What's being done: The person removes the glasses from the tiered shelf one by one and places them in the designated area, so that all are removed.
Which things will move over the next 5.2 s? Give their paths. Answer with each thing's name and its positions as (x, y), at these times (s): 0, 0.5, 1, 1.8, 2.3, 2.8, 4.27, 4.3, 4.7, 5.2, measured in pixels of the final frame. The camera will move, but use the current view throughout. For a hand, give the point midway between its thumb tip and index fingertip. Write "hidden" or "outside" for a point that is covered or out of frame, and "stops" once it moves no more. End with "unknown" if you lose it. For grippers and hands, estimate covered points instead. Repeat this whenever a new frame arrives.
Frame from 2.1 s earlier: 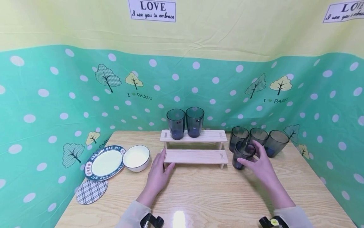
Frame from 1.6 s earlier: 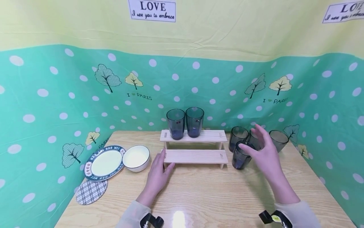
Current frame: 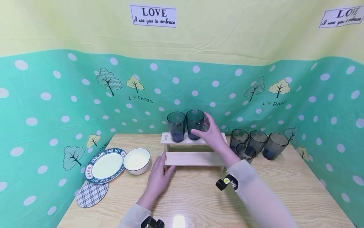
dark translucent drinking glass: (195, 125) (195, 125) (195, 125) (196, 126) (200, 128) (212, 128) (275, 141) (276, 141) (280, 148) (274, 158)
right hand: (197, 121) (194, 122) (193, 123) (193, 125) (198, 127) (210, 128) (273, 139) (274, 139) (280, 148) (276, 156)

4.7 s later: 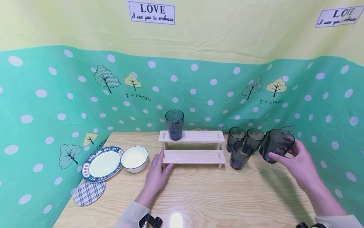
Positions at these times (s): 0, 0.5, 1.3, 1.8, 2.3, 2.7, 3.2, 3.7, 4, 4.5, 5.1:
dark translucent drinking glass: (276, 146) (271, 155) (262, 158) stops
right hand: (276, 146) (272, 154) (265, 158) (260, 158) (261, 158) (269, 152) (255, 137) (227, 132) (215, 130) (195, 128) (180, 123)

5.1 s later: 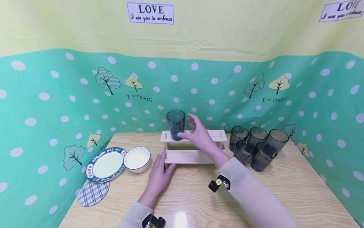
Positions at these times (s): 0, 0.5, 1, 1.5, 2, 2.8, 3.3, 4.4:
dark translucent drinking glass: (176, 125) (176, 125) (176, 125) (176, 125) (176, 125) (182, 127) (194, 129) (232, 138)
right hand: (181, 123) (177, 122) (175, 122) (175, 122) (175, 123) (180, 125) (191, 128) (229, 137)

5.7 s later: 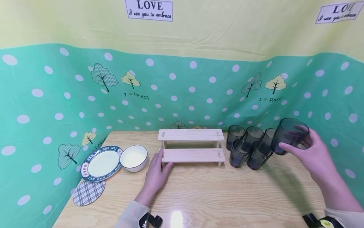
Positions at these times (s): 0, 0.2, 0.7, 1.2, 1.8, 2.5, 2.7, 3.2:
dark translucent drinking glass: (288, 136) (292, 139) (292, 149) (286, 157) (281, 158) stops
right hand: (287, 135) (293, 137) (295, 147) (291, 154) (283, 158) (281, 156) (282, 155) (286, 156)

